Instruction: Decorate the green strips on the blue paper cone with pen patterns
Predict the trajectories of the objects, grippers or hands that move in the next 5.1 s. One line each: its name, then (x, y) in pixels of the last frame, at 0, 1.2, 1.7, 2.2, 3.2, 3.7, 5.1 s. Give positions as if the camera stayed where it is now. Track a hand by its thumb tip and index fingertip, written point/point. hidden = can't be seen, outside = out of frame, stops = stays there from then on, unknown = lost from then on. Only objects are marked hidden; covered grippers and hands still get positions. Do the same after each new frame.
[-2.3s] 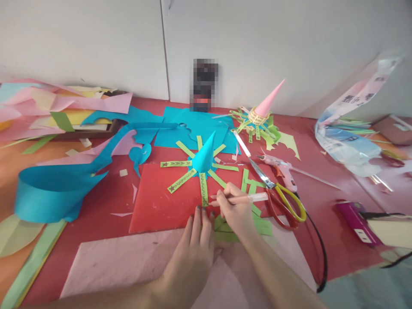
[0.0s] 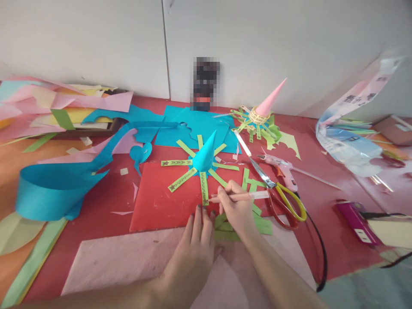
pale pink pen: (239, 197) (239, 197) (238, 198) (238, 197) (261, 191) (288, 188) (289, 189)
blue paper cone with green strips: (204, 156) (204, 156) (204, 156) (204, 156) (204, 156) (207, 155) (204, 145)
left hand: (220, 239)/(213, 215) (221, 238)/(213, 215) (221, 239)/(212, 216) (221, 239)/(213, 215) (223, 241)/(213, 216) (216, 125)/(205, 127) (221, 118)/(213, 128)
right hand: (218, 187)/(225, 201) (217, 186)/(225, 201) (217, 189)/(225, 202) (217, 187)/(225, 201) (239, 178)/(244, 193) (267, 172)/(270, 187) (268, 173)/(271, 189)

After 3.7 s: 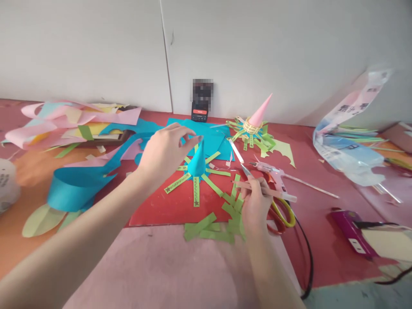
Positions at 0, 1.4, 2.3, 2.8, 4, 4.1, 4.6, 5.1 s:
pale pink pen: (267, 191) (269, 193) (260, 189) (246, 186) (227, 176) (227, 175) (227, 176) (228, 179)
blue paper cone with green strips: (198, 161) (195, 153) (197, 163) stops
left hand: (198, 137)/(193, 138) (204, 131)/(200, 139) (199, 197)/(200, 196) (198, 214)/(201, 202) (198, 215)/(201, 200) (199, 215)/(201, 200) (198, 216)/(200, 204) (194, 215)/(199, 204)
right hand: (249, 177)/(251, 191) (251, 178)/(253, 192) (243, 177)/(242, 190) (229, 175)/(233, 190) (212, 167)/(216, 179) stops

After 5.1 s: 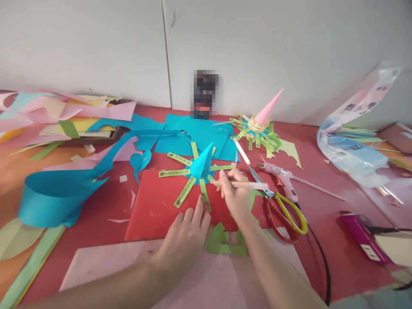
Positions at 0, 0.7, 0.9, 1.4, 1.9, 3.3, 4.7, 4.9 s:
pale pink pen: (240, 185) (231, 183) (231, 182) (229, 183) (229, 183) (231, 183) (241, 188) (235, 190)
right hand: (221, 172)/(226, 187) (213, 174)/(220, 188) (213, 174)/(219, 186) (211, 175)/(217, 186) (211, 174)/(216, 185) (213, 175)/(221, 187) (222, 177)/(226, 190) (217, 180)/(222, 193)

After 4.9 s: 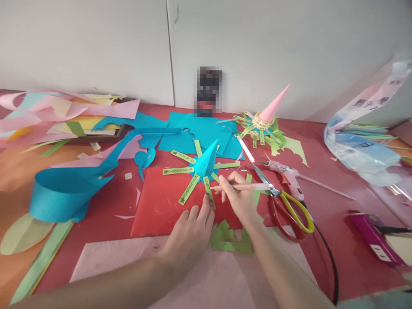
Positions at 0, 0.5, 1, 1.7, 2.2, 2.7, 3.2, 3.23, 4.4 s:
pale pink pen: (240, 187) (238, 188) (239, 188) (238, 188) (247, 187) (246, 192) (236, 191) (236, 191) (247, 193)
left hand: (208, 222)/(210, 208) (207, 223)/(210, 209) (207, 222)/(210, 207) (207, 222)/(209, 207) (203, 222)/(209, 208) (218, 230)/(214, 205) (218, 226)/(209, 198) (218, 225)/(209, 197) (217, 229)/(212, 204)
right hand: (221, 177)/(227, 190) (218, 179)/(225, 191) (219, 179)/(227, 192) (218, 180)/(227, 193) (228, 175)/(233, 189) (233, 176)/(230, 178) (224, 187)/(225, 181) (224, 187)/(225, 181) (232, 174)/(226, 172)

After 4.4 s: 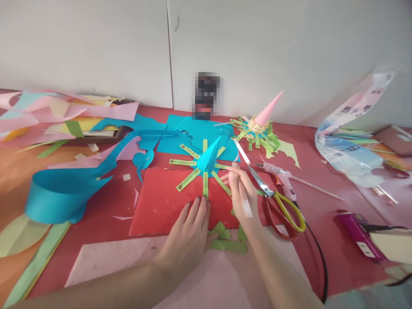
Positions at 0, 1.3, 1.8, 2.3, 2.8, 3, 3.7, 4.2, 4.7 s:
pale pink pen: (243, 193) (235, 189) stops
right hand: (229, 175)/(224, 173) (216, 180)/(223, 193) stops

